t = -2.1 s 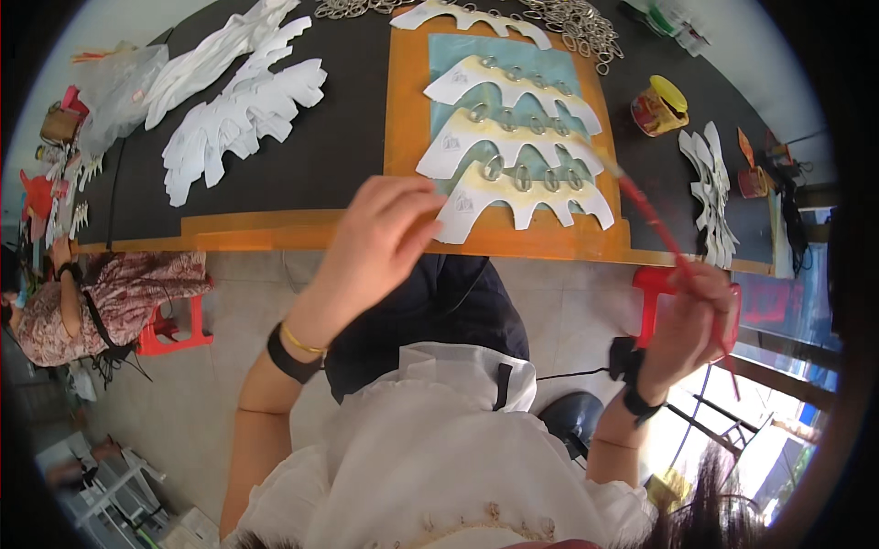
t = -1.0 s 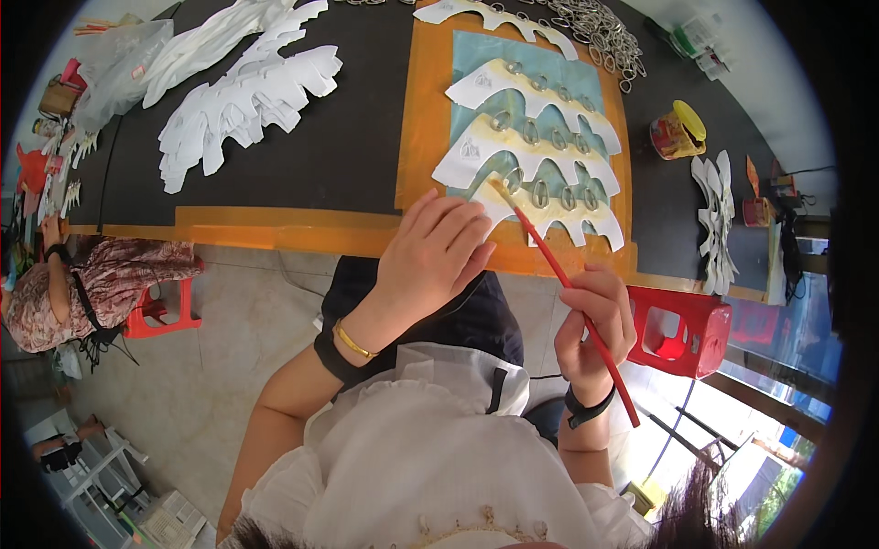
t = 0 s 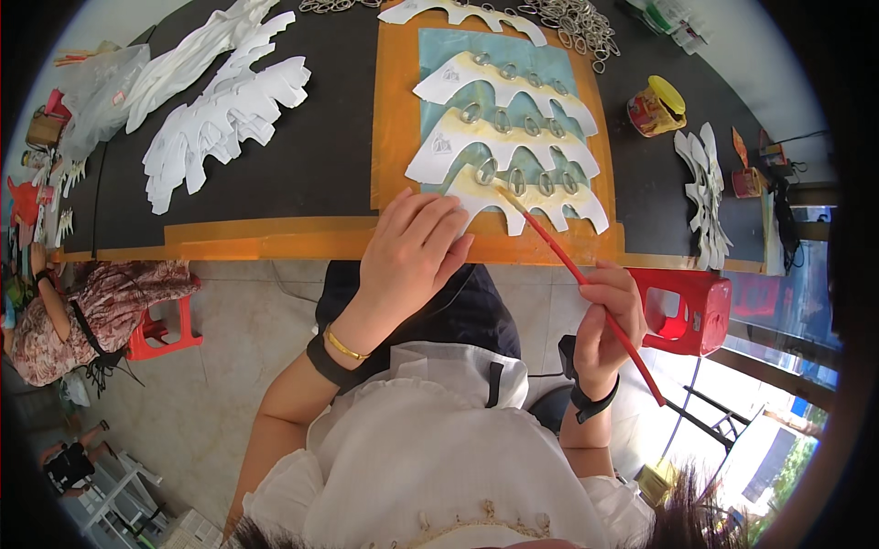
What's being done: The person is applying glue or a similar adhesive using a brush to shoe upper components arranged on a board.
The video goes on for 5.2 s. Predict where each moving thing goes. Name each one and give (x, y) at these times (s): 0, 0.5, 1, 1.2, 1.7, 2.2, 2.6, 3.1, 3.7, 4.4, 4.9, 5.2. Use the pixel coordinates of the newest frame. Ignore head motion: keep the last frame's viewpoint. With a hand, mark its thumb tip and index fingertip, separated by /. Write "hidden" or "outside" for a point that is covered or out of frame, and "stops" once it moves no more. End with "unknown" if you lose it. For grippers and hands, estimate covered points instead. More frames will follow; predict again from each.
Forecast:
red-handled glue brush: (585, 284) (592, 285) (612, 284) (607, 290) (649, 276) (633, 283) (651, 292) (635, 283) (633, 289) (692, 264) (738, 181) (728, 157)
left hand: (460, 237)/(463, 216) (458, 237)/(464, 216) (511, 273)/(520, 249) (515, 268)/(526, 245) (520, 273)/(535, 240) (543, 272)/(556, 226) (543, 274)/(555, 225) (554, 277)/(571, 219) (554, 270)/(567, 214) (541, 270)/(568, 215) (520, 290)/(557, 241) (488, 310)/(514, 267)
right hand: (588, 300)/(585, 288) (609, 299)/(603, 293) (622, 304)/(618, 292) (616, 306)/(614, 297) (666, 304)/(661, 297) (636, 304)/(633, 293) (665, 322)/(662, 313) (641, 301)/(638, 291) (638, 312)/(637, 300) (712, 301)/(705, 291) (751, 187)/(740, 179) (742, 162)/(730, 154)

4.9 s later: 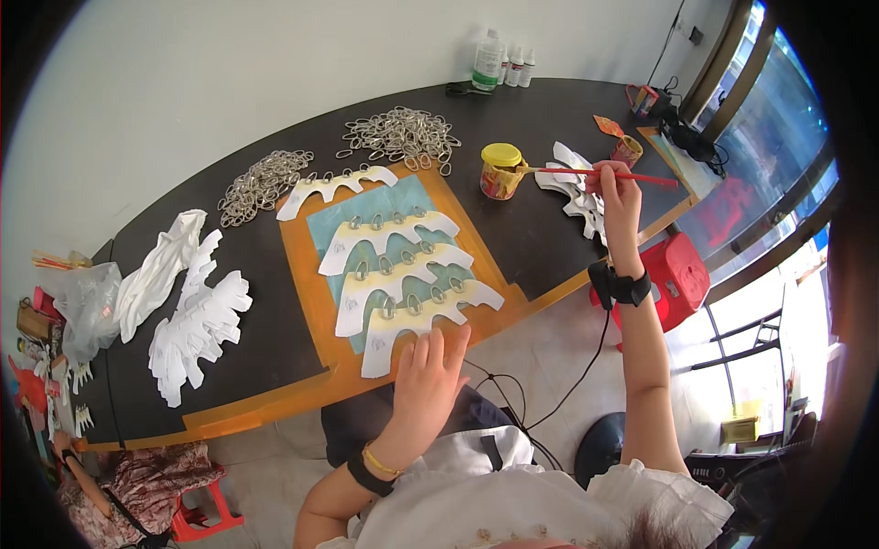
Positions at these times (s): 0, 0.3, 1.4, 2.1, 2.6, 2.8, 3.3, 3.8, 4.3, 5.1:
red-handled glue brush: (593, 172) (576, 160) (587, 178) (470, 136) (347, 159) (348, 161) (360, 151) (367, 154) (373, 154) (394, 154)
left hand: (462, 377)/(464, 328) (430, 402)/(430, 365) (287, 204)/(283, 206) (307, 218)/(301, 199) (319, 216)/(314, 202) (322, 216)/(316, 203) (324, 216)/(315, 203) (324, 219)/(310, 201) (321, 225)/(310, 203) (319, 226)/(311, 201)
right hand: (606, 166)/(594, 169) (589, 154)/(578, 156) (613, 184)/(604, 182) (478, 140)/(461, 129) (344, 166)/(337, 163) (343, 169)/(336, 166) (352, 155)/(345, 158) (365, 154)/(360, 155) (370, 157)/(366, 160) (393, 156)/(388, 158)

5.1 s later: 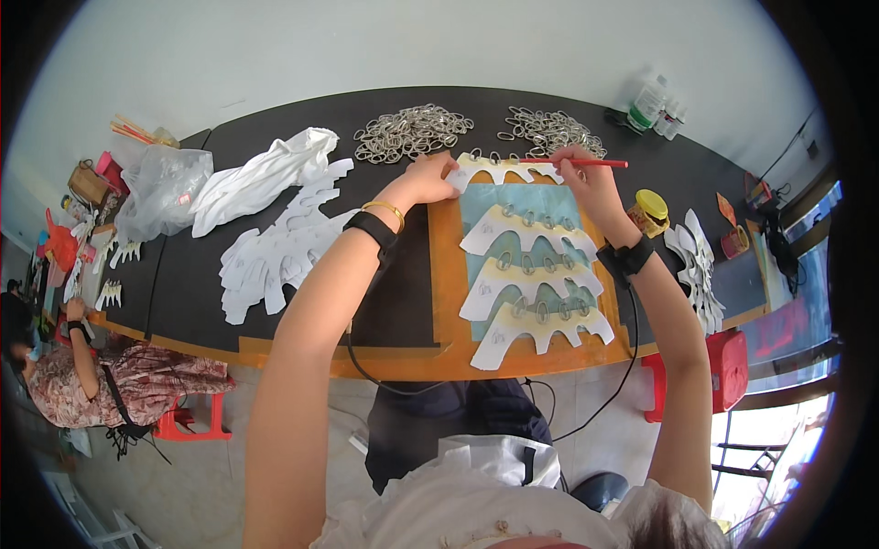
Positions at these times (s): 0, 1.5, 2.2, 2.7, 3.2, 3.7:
red-handled glue brush: (566, 161) (595, 197) (730, 260) (704, 255) (687, 253) (691, 256)
left hand: (458, 196)/(455, 167) (454, 196)/(450, 168) (444, 192)/(435, 166) (440, 183)/(428, 162) (487, 233)/(474, 207) (474, 222)/(466, 222)
right hand: (565, 163)/(558, 162) (590, 198)/(585, 193) (746, 259)/(733, 251) (704, 252)/(695, 248) (692, 261)/(688, 243) (703, 272)/(699, 254)

